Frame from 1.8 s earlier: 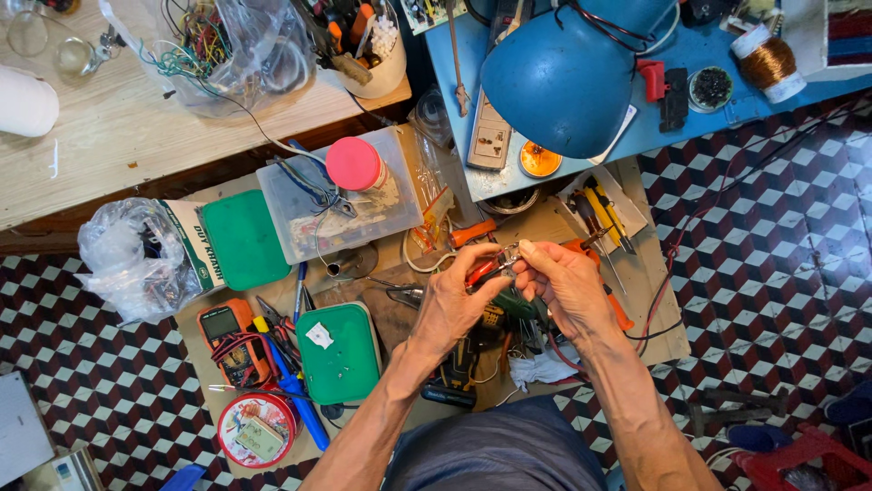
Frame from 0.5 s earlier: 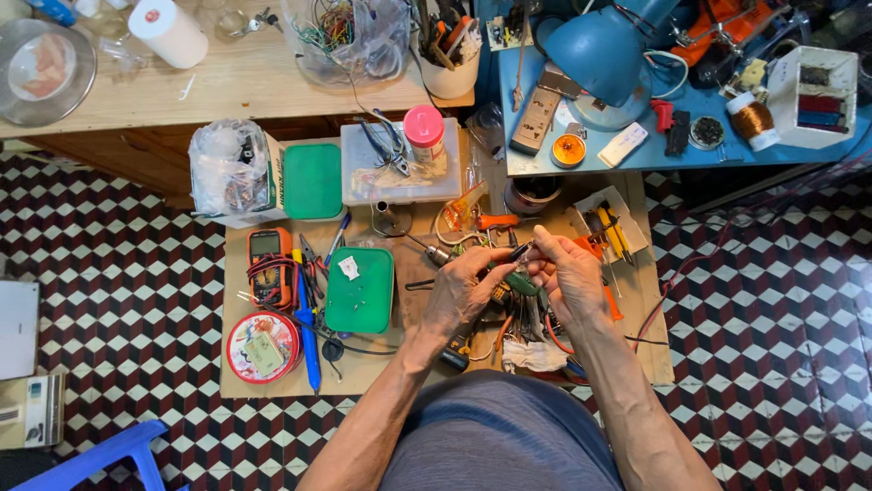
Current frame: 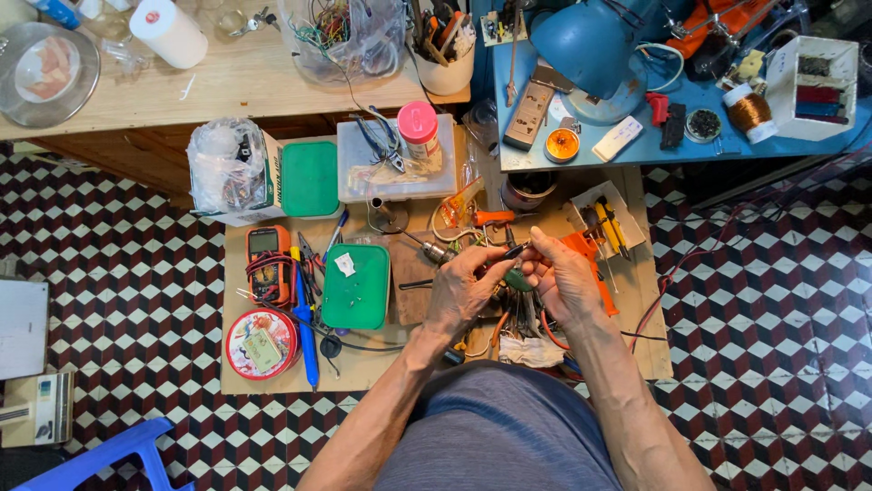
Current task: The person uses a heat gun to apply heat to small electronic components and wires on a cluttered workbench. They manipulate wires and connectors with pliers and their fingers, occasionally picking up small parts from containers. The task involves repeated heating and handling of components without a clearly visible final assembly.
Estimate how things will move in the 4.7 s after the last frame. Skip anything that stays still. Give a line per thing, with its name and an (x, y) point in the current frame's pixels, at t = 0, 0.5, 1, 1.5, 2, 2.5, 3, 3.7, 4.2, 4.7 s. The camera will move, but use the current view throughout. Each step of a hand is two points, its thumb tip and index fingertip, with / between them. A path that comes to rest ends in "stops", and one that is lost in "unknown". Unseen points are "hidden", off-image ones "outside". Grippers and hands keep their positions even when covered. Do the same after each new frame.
short wire lead with red and black alligator clips: (507, 255) (512, 261) (510, 256) (503, 242) stops
left hand: (505, 265)/(501, 251) (502, 270)/(513, 268) (496, 267)/(509, 259) (504, 253)/(497, 237) (508, 252)/(497, 231) (507, 251)/(496, 239) (504, 250)/(495, 242) (500, 246)/(495, 240) (499, 251)/(497, 238) (494, 246)/(496, 230)
right hand: (540, 233)/(534, 243) (535, 231)/(533, 241) (535, 225)/(532, 235) (540, 221)/(534, 224) (544, 222)/(538, 227) (541, 219)/(538, 226) (533, 220)/(530, 227) (522, 226)/(514, 229) (525, 231)/(519, 234) (524, 231)/(516, 241)

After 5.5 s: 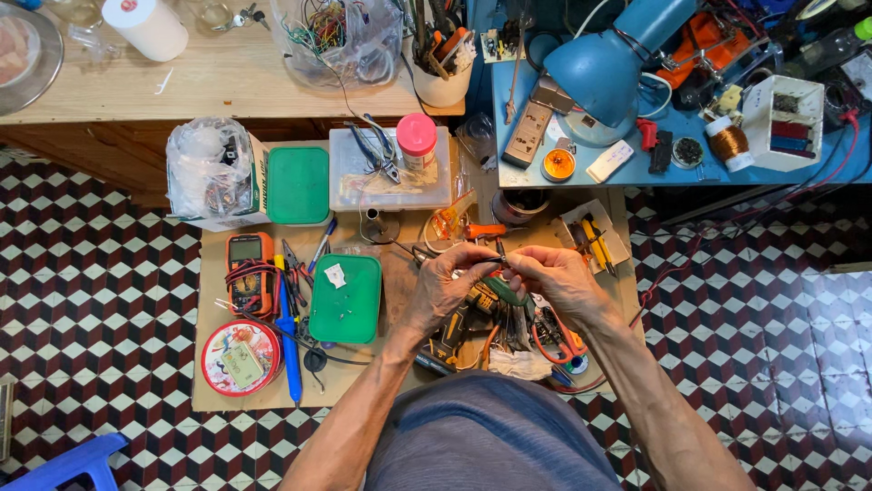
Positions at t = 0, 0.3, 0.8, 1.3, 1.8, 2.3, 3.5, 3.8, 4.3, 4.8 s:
short wire lead with red and black alligator clips: (493, 262) (494, 262) (495, 262) (496, 267) (494, 270) (494, 271) (505, 234) (514, 246) (516, 249) (386, 264)
left hand: (490, 269)/(494, 257) (492, 268)/(496, 256) (490, 264)/(495, 257) (492, 268)/(494, 257) (493, 271)/(497, 263) (495, 273)/(498, 264) (505, 244)/(499, 227) (514, 251)/(520, 236) (509, 250)/(517, 247) (362, 247)/(372, 239)
right hand: (515, 258)/(505, 267) (515, 258)/(504, 265) (520, 255)/(509, 269) (524, 261)/(512, 276) (520, 266)/(511, 279) (520, 269)/(511, 281) (504, 267)/(515, 240) (523, 265)/(522, 242) (517, 266)/(519, 242) (567, 307)/(564, 298)

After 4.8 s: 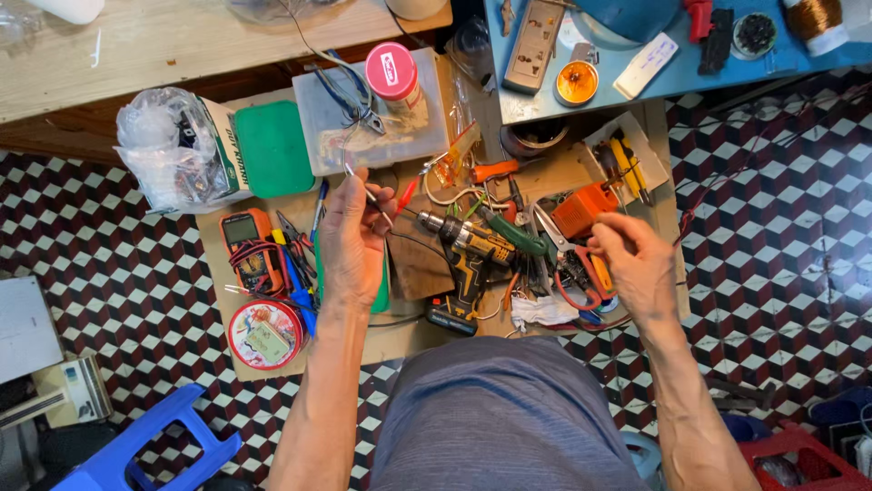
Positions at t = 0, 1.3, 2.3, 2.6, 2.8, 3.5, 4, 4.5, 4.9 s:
short wire lead with red and black alligator clips: (383, 205) (436, 274) (503, 241) (501, 230) (506, 221) (525, 221) (527, 222) (529, 219) (534, 218)
left hand: (351, 189)/(362, 176) (413, 268)/(426, 258) (501, 255)/(509, 232) (507, 243)/(515, 231) (501, 233)/(506, 219) (514, 235)/(523, 216) (517, 236)/(524, 219) (520, 233)/(529, 217) (530, 230)/(534, 214)
right hand: (597, 229)/(594, 218) (518, 279)/(528, 282) (531, 223)/(524, 229) (528, 220)/(519, 222) (562, 223)/(533, 210) (544, 235)/(532, 214) (538, 235)/(538, 196) (543, 229)/(557, 184) (550, 223)/(571, 183)

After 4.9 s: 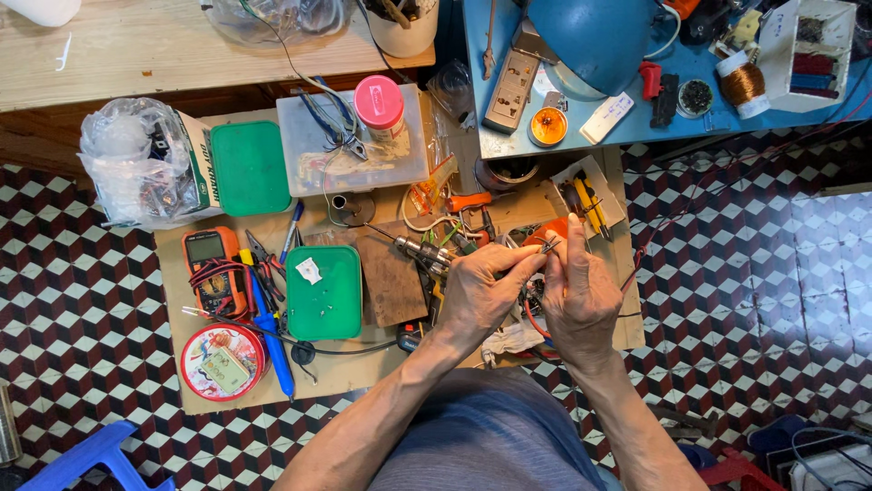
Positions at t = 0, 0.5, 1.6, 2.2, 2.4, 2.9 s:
short wire lead with red and black alligator clips: (538, 250) (531, 250) (526, 241) (525, 245) (521, 244) (516, 243)
thin metal tweezers: hidden hidden (574, 285) (560, 292) (564, 292) (549, 273)
left hand: (536, 262)/(539, 246) (524, 258)/(530, 243) (508, 262)/(512, 237) (527, 263)/(529, 234) (520, 258)/(517, 230) (514, 256)/(513, 239)
right hand: (552, 254)/(575, 218) (554, 268)/(542, 235) (577, 241)/(565, 229) (561, 245)/(546, 238) (565, 239)/(550, 238) (565, 240)/(541, 236)

